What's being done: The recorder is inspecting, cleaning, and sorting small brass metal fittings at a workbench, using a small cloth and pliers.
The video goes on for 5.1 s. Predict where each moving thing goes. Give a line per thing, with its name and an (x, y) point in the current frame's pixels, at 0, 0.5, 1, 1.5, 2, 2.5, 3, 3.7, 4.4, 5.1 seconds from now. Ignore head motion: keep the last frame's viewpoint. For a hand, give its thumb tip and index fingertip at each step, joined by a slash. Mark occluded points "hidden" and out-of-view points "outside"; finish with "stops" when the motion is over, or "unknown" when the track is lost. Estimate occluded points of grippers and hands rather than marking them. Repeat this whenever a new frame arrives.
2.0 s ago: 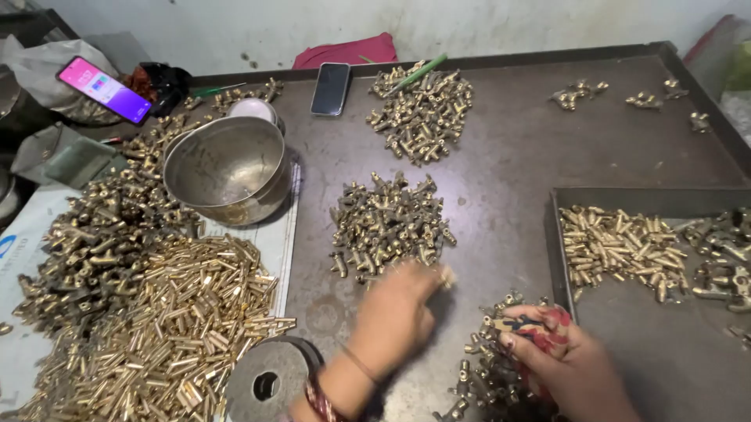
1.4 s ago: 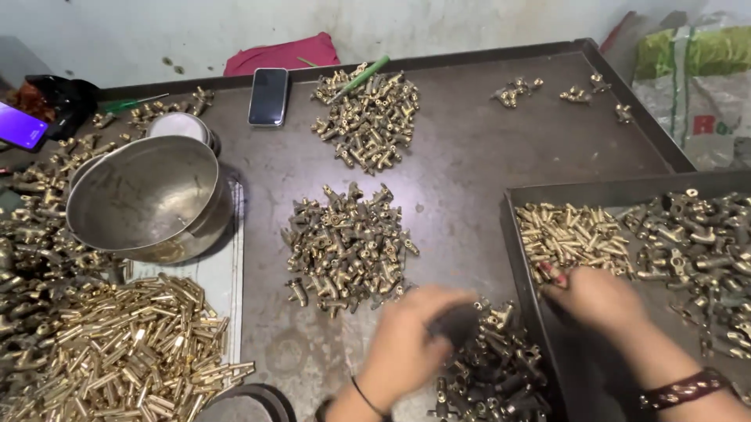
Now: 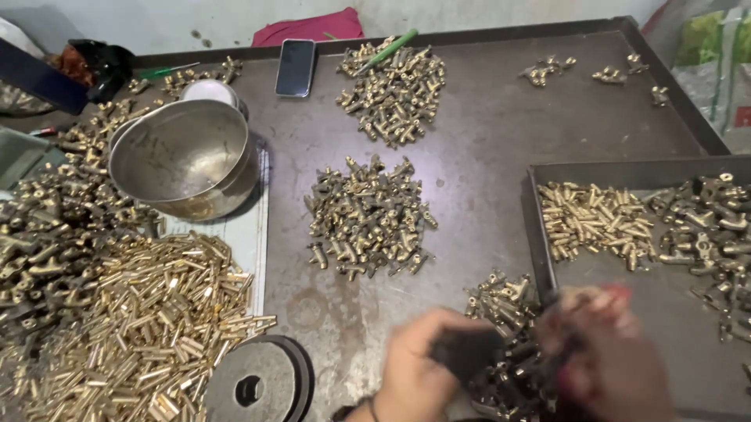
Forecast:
red-handled pliers: (583, 322) (549, 361) (541, 335) (554, 347) (634, 263) (558, 244) (558, 255) (590, 249) (582, 339) (603, 323)
brass valve fitting: hidden (512, 386) (494, 323) (452, 277) hidden hidden hidden hidden hidden hidden
brass valve fitting: hidden hidden hidden hidden hidden hidden hidden hidden (500, 323) (456, 308)
left hand: (477, 337)/(479, 326) (497, 366)/(510, 317) (465, 321)/(474, 310) (433, 283)/(443, 271) (378, 210)/(361, 186) (481, 339)/(505, 313) (490, 342)/(510, 321) (480, 352)/(507, 312) (470, 354)/(503, 314) (436, 307)/(446, 291)
right hand: (574, 311)/(581, 330) (521, 385)/(514, 354) (526, 349)/(521, 316) (544, 359)/(536, 332) (608, 275)/(598, 266) (564, 257)/(577, 252) (561, 264)/(574, 264) (564, 264)/(559, 261) (546, 330)/(552, 306) (569, 322)/(556, 303)

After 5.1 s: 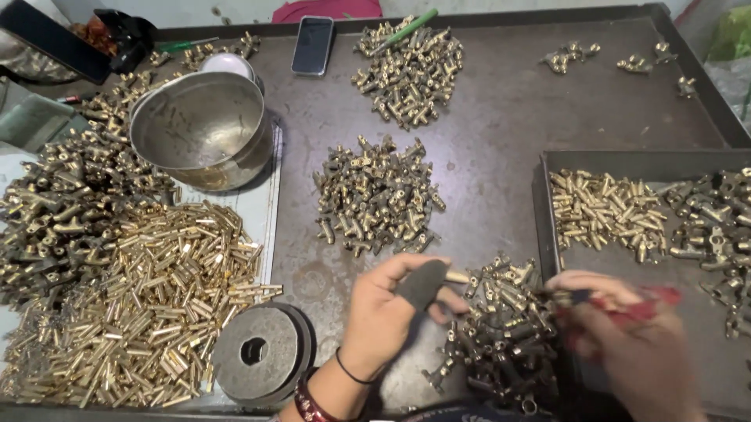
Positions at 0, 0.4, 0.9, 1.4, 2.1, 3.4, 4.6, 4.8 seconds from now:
red-handled pliers: (608, 306) (569, 311) (517, 367) (495, 375) (625, 265) (548, 335) (572, 320) (547, 330)
left hand: (439, 278)/(451, 264) (441, 349)/(458, 326) (438, 359)/(444, 348) (432, 358)/(448, 342) (336, 177)/(330, 172) (481, 314)/(492, 318) (466, 320)/(471, 305) (479, 304)/(479, 311)
right hand: (573, 303)/(561, 284) (543, 319)/(527, 295) (499, 370)/(491, 342) (506, 378)/(474, 339) (614, 269)/(613, 252) (519, 324)/(518, 301) (548, 320)/(541, 304) (523, 334)/(514, 309)

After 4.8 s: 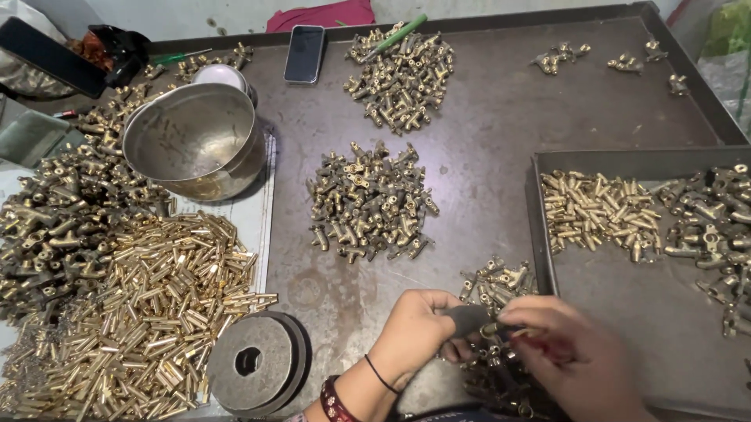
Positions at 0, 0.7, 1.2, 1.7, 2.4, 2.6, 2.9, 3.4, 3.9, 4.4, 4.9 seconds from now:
red-handled pliers: (542, 342) (575, 315) (622, 255) (589, 247) (591, 326) (542, 359) (554, 341) (543, 344) (542, 321) (547, 321) (509, 328)
brass valve fitting: (489, 327) (424, 201) hidden hidden hidden hidden hidden hidden hidden hidden hidden
brass valve fitting: hidden hidden hidden hidden (494, 298) (502, 334) hidden hidden hidden (458, 316) (469, 314)
left hand: (473, 316)/(473, 323) (418, 206)/(426, 194) (387, 166)/(394, 147) (482, 312)/(501, 286) (474, 311)/(493, 287) (486, 329)/(495, 323) (491, 344)/(497, 333) (493, 340)/(508, 303) (440, 324)/(449, 301) (455, 341)/(470, 305) (457, 336)/(469, 305)
right hand: (517, 347)/(508, 321) (554, 309)/(553, 282) (594, 259)/(601, 256) (570, 252)/(578, 238) (569, 317)/(563, 301) (528, 340)/(522, 317) (536, 353)/(527, 331) (516, 362)/(503, 337) (522, 319)/(519, 302) (521, 332)/(520, 298) (499, 335)/(493, 307)

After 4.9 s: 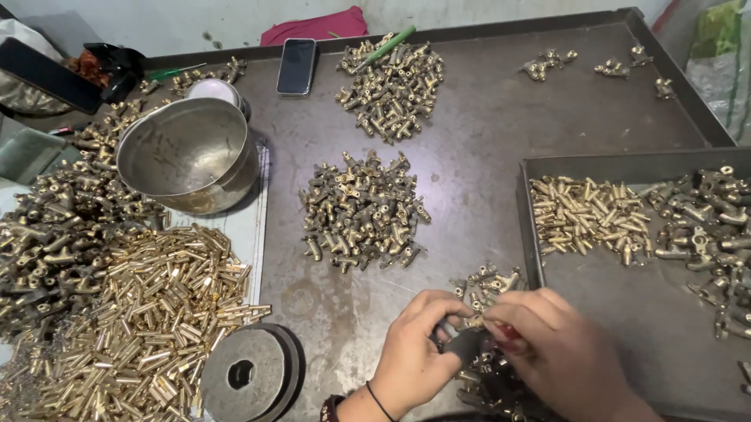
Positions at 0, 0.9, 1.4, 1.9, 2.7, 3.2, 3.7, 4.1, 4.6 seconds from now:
red-handled pliers: (509, 335) (604, 276) (553, 254) (520, 336) (594, 325) (565, 340) (607, 317) (581, 323) (579, 301)
brass valve fitting: hidden hidden hidden (492, 321) (511, 344) (484, 319) (464, 300) (451, 288) (473, 300)
left hand: (458, 345)/(468, 314) (362, 238)/(351, 206) (475, 324)/(491, 302) (468, 344)/(494, 314) (491, 361)/(506, 337) (486, 344)/(516, 308) (461, 298)/(478, 275) (445, 307)/(446, 289) (442, 328)/(462, 296)
right hand: (499, 343)/(493, 315) (580, 284)/(564, 271) (554, 277)/(559, 255) (516, 344)/(511, 312) (568, 334)/(560, 320) (525, 360)/(528, 340) (567, 310)/(556, 300) (549, 327)/(541, 307) (551, 310)/(546, 273)

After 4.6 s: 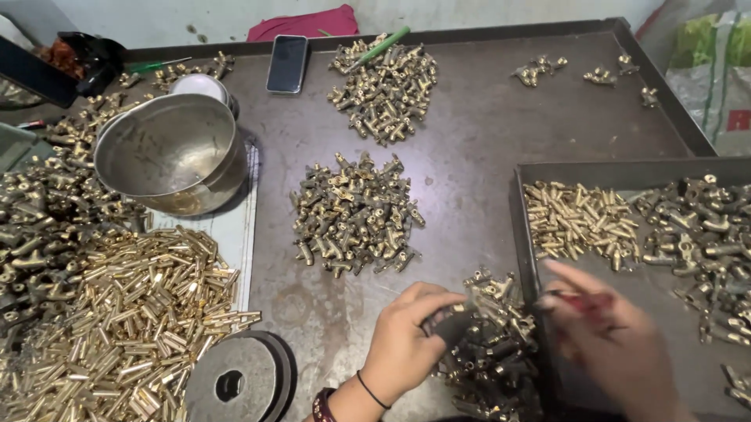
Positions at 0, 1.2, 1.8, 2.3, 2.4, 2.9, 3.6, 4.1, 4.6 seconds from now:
red-handled pliers: (580, 306) (563, 248) (518, 349) (487, 398) (507, 351) (520, 334) (543, 347) (550, 352) (607, 329)
left hand: (443, 333)/(464, 300) (446, 339)/(469, 311) (474, 358)/(500, 331) (439, 299)/(449, 289) (442, 302)/(452, 292) (468, 342)/(492, 320) (487, 352)/(494, 341) (497, 352)/(511, 309) (474, 278)/(481, 266)
right hand: (552, 315)/(547, 277) (554, 263)/(563, 246) (507, 356)/(504, 323) (486, 421)/(468, 381) (500, 371)/(496, 344) (512, 341)/(503, 319) (518, 358)/(515, 341) (519, 364)/(510, 339) (578, 331)/(572, 312)

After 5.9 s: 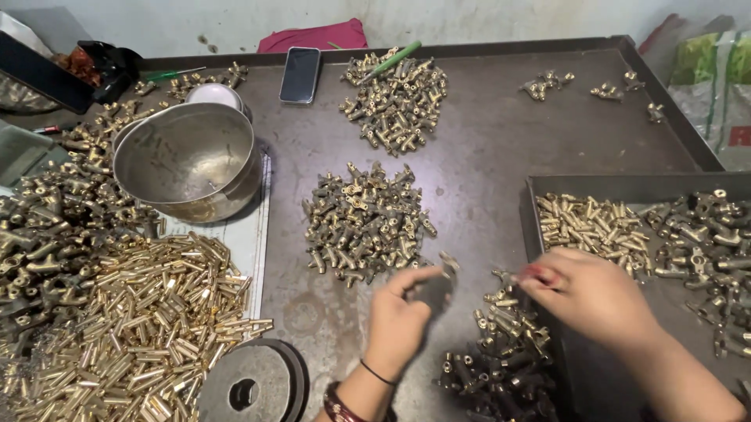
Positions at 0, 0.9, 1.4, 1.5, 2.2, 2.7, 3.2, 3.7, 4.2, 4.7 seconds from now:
red-handled pliers: (537, 277) (477, 294) (474, 284) (491, 259) (562, 281) (575, 332) (582, 255) (590, 258) (568, 355) (550, 319)
brass valve fitting: (448, 266) (433, 267) (438, 267) (442, 273) (425, 259) (305, 209) hidden hidden hidden hidden
brass valve fitting: hidden hidden hidden hidden hidden hidden hidden hidden (511, 346) (490, 325)
left hand: (436, 292)/(440, 270) (423, 298)/(431, 275) (425, 294)/(432, 274) (425, 300)/(434, 277) (405, 285)/(415, 261) (315, 244)/(312, 213) (497, 389)/(535, 363) (480, 352)/(503, 328) (493, 348)/(506, 336) (479, 340)/(480, 332)
right hand: (524, 278)/(534, 270) (498, 291)/(488, 283) (482, 291)/(480, 286) (482, 274)/(477, 256) (543, 289)/(542, 261) (559, 339)/(560, 320) (577, 269)/(595, 268) (576, 270)/(590, 263) (543, 358)/(555, 328) (527, 313)/(525, 307)

